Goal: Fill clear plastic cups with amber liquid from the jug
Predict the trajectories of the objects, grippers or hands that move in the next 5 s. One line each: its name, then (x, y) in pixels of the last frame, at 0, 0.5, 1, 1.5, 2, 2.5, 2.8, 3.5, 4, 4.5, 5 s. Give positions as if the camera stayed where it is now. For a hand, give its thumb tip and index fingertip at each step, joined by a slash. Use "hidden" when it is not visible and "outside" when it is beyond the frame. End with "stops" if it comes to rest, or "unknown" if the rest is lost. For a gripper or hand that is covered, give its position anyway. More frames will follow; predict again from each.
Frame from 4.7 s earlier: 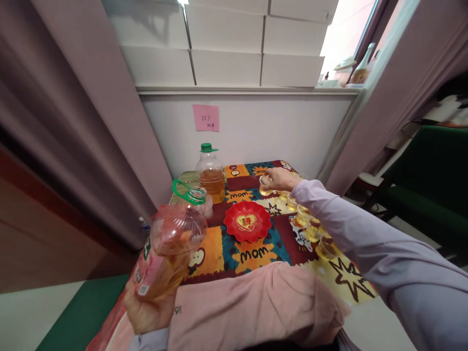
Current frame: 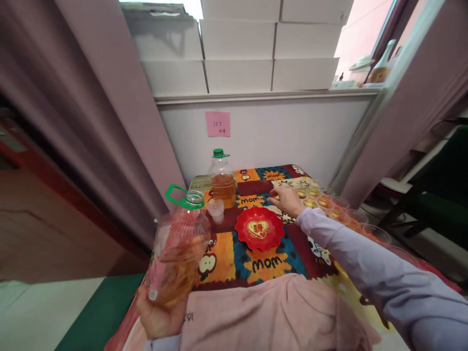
open jug with pink label and green handle: (179, 252) (180, 252) (179, 252) (178, 252) (178, 249) (178, 252) (177, 250) (190, 250) (194, 254) (195, 247) (197, 245)
red scalloped plate: (259, 229) (259, 229) (259, 229) (259, 229) (259, 229) (253, 233) (249, 231) (254, 230) stops
clear plastic cup: hidden (215, 212) (216, 215) (257, 211) (259, 222) (250, 223) stops
right hand: (268, 200)/(270, 197) (219, 214)/(215, 210) (218, 209)/(218, 211) (262, 212)/(259, 215) (269, 223)/(268, 211) (274, 232)/(275, 224) (268, 232)/(271, 223) (247, 233)/(241, 223) (231, 250)/(233, 225) (232, 249)/(232, 227) (234, 246)/(232, 227)

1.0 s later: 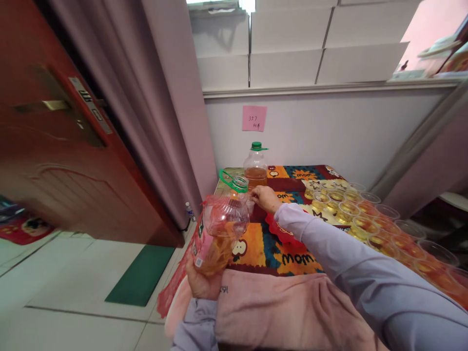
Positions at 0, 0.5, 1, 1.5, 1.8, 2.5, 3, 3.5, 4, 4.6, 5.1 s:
open jug with pink label and green handle: (217, 228) (217, 228) (217, 226) (218, 228) (217, 226) (228, 228) (234, 231) (235, 225) (237, 224) (237, 223) (240, 222)
clear plastic cup: (249, 202) (292, 203) (293, 214) (283, 214) stops
right hand: (251, 197)/(250, 198) (297, 205)/(293, 207) (303, 217)/(302, 205) (305, 227)/(306, 220) (299, 226)/(303, 218) (285, 221)/(277, 212) (268, 233)/(267, 212) (270, 233)/(266, 214) (272, 231)/(266, 215) stops

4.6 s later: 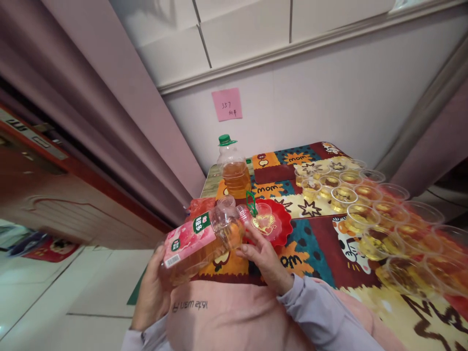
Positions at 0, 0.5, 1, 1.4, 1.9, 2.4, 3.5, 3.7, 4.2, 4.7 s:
left hand: (170, 244)/(177, 235) (175, 242)/(179, 233) (174, 240)/(179, 232) (173, 241)/(178, 232) (173, 241)/(178, 231) (173, 239)/(180, 231) stops

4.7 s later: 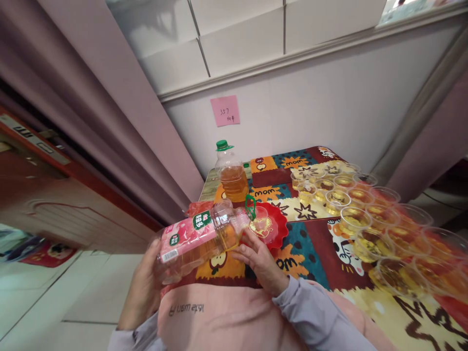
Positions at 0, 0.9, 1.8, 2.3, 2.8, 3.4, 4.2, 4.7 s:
left hand: (170, 238)/(173, 237) (168, 239)/(176, 231) (166, 242)/(175, 234) (166, 242)/(173, 231) (167, 239)/(171, 235) (168, 240)/(175, 233) (165, 242)/(173, 232) (166, 247)/(178, 237)

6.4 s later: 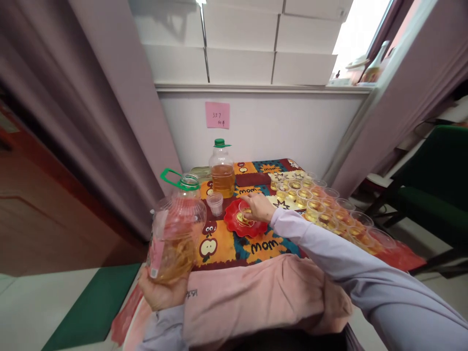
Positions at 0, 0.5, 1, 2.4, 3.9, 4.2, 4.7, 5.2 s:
open jug with pink label and green handle: (177, 232) (175, 235) (175, 236) (178, 235) hidden (188, 237) (194, 234) (195, 231)
clear plastic cup: (246, 210) (284, 193) (284, 197) (290, 202) stops
clear plastic cup: hidden hidden hidden (215, 205) (247, 212) stops
left hand: (151, 259)/(163, 245) (147, 259)/(162, 244) (149, 259)/(163, 248) (146, 267)/(162, 252) unknown
right hand: (244, 214)/(241, 200) (286, 201)/(287, 189) (286, 202)/(289, 191) (219, 205)/(215, 205) (235, 221)/(229, 219) (235, 227)/(233, 211) (229, 234)/(229, 215) (230, 230)/(229, 215)

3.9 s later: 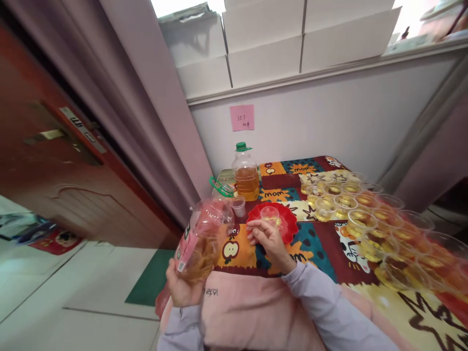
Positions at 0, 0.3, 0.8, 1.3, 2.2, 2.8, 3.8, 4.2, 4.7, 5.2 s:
open jug with pink label and green handle: hidden (211, 236) (215, 235) (215, 232) (218, 228) stops
right hand: (252, 228)/(248, 224) (253, 233)/(253, 216) (246, 240)/(249, 219) (248, 237)/(250, 219) (251, 234)/(251, 219) stops

